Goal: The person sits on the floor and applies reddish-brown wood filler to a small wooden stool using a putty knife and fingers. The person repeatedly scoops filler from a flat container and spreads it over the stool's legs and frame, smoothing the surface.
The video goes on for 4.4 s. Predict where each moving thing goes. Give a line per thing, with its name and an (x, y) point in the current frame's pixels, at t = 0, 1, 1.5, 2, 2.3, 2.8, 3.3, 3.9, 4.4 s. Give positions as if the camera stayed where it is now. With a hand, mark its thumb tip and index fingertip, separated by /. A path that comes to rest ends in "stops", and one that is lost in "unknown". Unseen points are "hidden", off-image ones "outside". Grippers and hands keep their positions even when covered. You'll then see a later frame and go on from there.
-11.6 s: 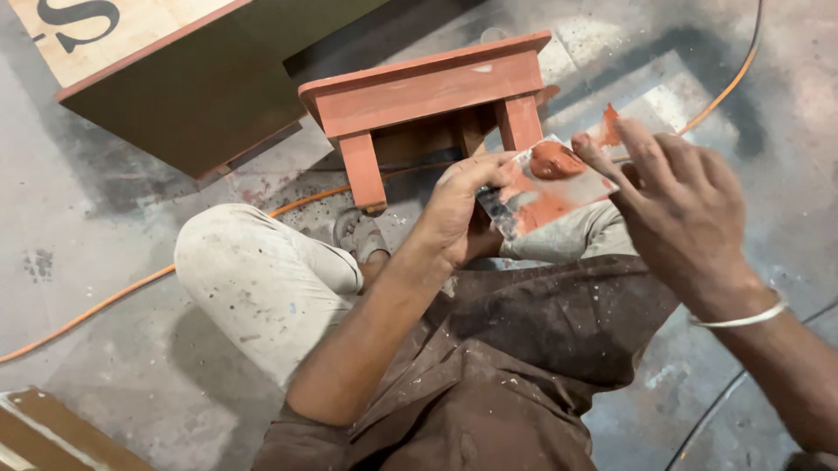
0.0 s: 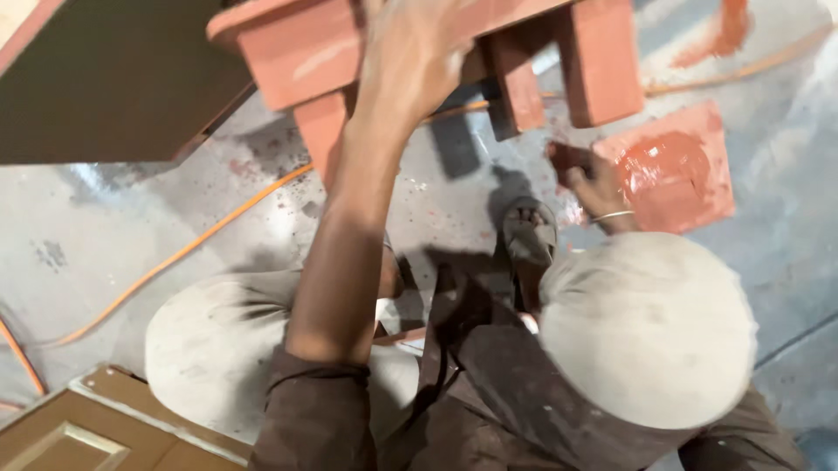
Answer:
small wooden stool: hidden (411, 97) (434, 77) (426, 16) (412, 61) (396, 63) stops
flat metal putty knife: (568, 160) (651, 238) (628, 227) (631, 223) (661, 238) (639, 237) (678, 239) (652, 264) (676, 239)
right hand: (570, 171)/(559, 158) (665, 243)/(669, 235) (658, 217)/(654, 219) (647, 224)/(651, 215) (678, 237)/(680, 232) (658, 238)/(662, 238) (674, 247)/(673, 243) (662, 264)/(664, 251) (677, 243)/(675, 245)

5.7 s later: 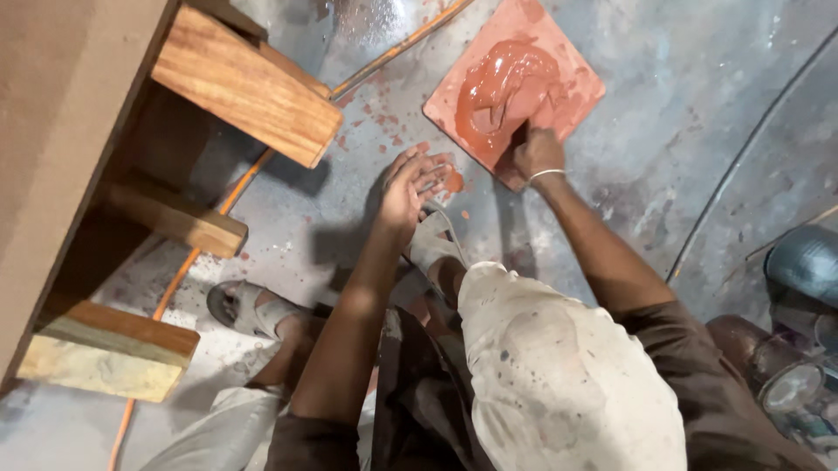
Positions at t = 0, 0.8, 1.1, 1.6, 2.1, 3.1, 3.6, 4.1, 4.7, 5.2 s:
flat metal putty knife: (521, 135) (505, 122) (513, 124) (514, 133) (510, 109) (518, 122) (539, 105) (521, 125) (505, 125) (536, 79)
right hand: (523, 137)/(526, 131) (527, 121)/(523, 114) (536, 115)/(534, 107) (527, 136)/(530, 126) (522, 121)/(518, 113) (521, 117)/(518, 115) (548, 107)/(545, 103) (534, 122)/(533, 111) (523, 114)/(520, 107) (540, 89)/(535, 83)

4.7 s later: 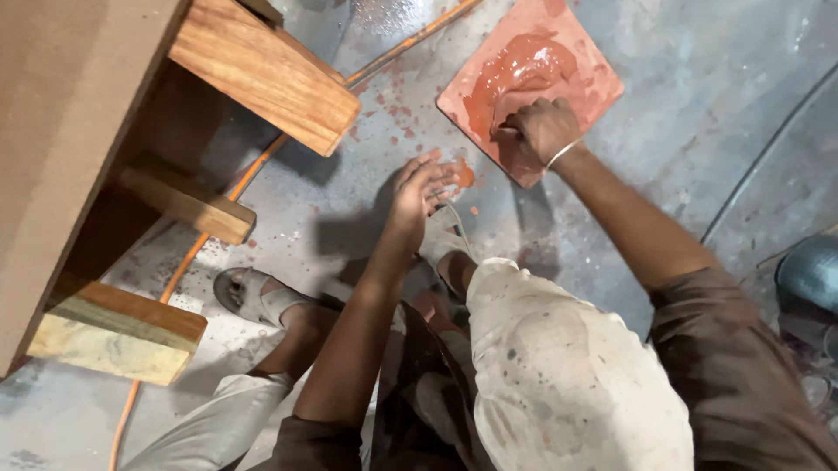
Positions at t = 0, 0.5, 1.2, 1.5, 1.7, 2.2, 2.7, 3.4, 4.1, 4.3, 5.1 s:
flat metal putty knife: (507, 133) (540, 89) (564, 109) (511, 240) outside outside (4, 372) outside (70, 447) (28, 443) (20, 354)
left hand: (427, 162)/(436, 152) (421, 165)/(431, 152) (367, 202)/(379, 181) (329, 288)/(341, 250) (216, 391)/(221, 346) (122, 322)/(113, 288) (148, 343)/(154, 314) (105, 409)/(120, 351) (105, 413)/(115, 353) (93, 438)/(98, 375) outside/(45, 400)
right hand: (526, 123)/(523, 116) (543, 99)/(539, 93) (568, 124)/(568, 90) (533, 293)/(505, 196) outside outside (50, 373)/outside (25, 463)/outside (84, 438)/(30, 451) (84, 431)/(8, 457) (49, 368)/(40, 336)

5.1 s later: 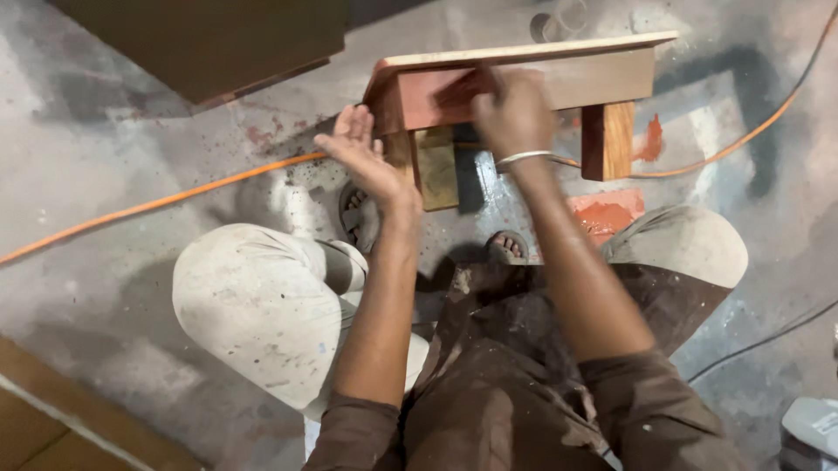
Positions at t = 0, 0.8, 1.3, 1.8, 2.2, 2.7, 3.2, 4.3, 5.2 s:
flat metal putty knife: (479, 86) (521, 116) (555, 86) (621, 81) (636, 74) (636, 76) (631, 83) (639, 79) (628, 86)
left hand: (322, 149)/(352, 111) (436, 103)/(447, 64) (452, 91)/(498, 79) (522, 124)/(549, 136) (552, 139)/(571, 152) (560, 140)/(577, 150) (562, 141)/(577, 152) (572, 148)/(586, 161) (536, 151)/(559, 163)
right hand: (484, 100)/(493, 91) (544, 146)/(534, 113) (565, 107)/(570, 80) (630, 113)/(625, 72) (649, 90)/(648, 66) (654, 90)/(652, 62) (652, 102)/(648, 66) (652, 83)/(649, 70) (630, 116)/(629, 74)

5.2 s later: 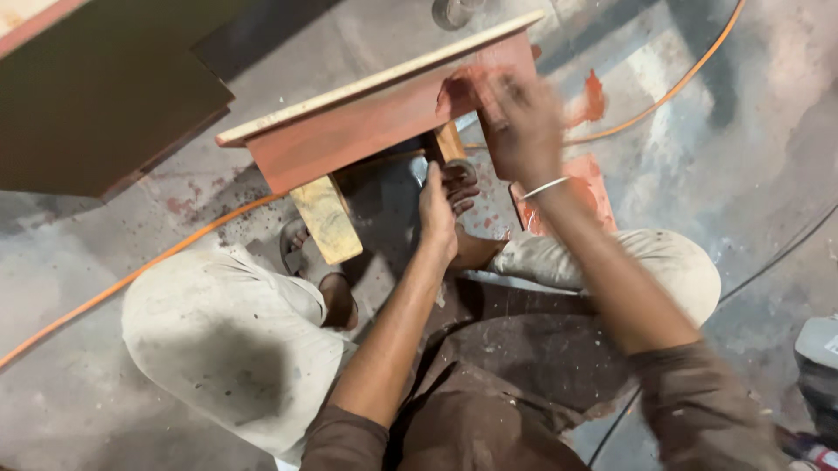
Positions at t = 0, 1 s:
flat metal putty knife: (482, 94) (333, 175)
left hand: (431, 167)/(460, 172) (342, 226)/(372, 230)
right hand: (496, 122)/(477, 83) (346, 182)/(307, 162)

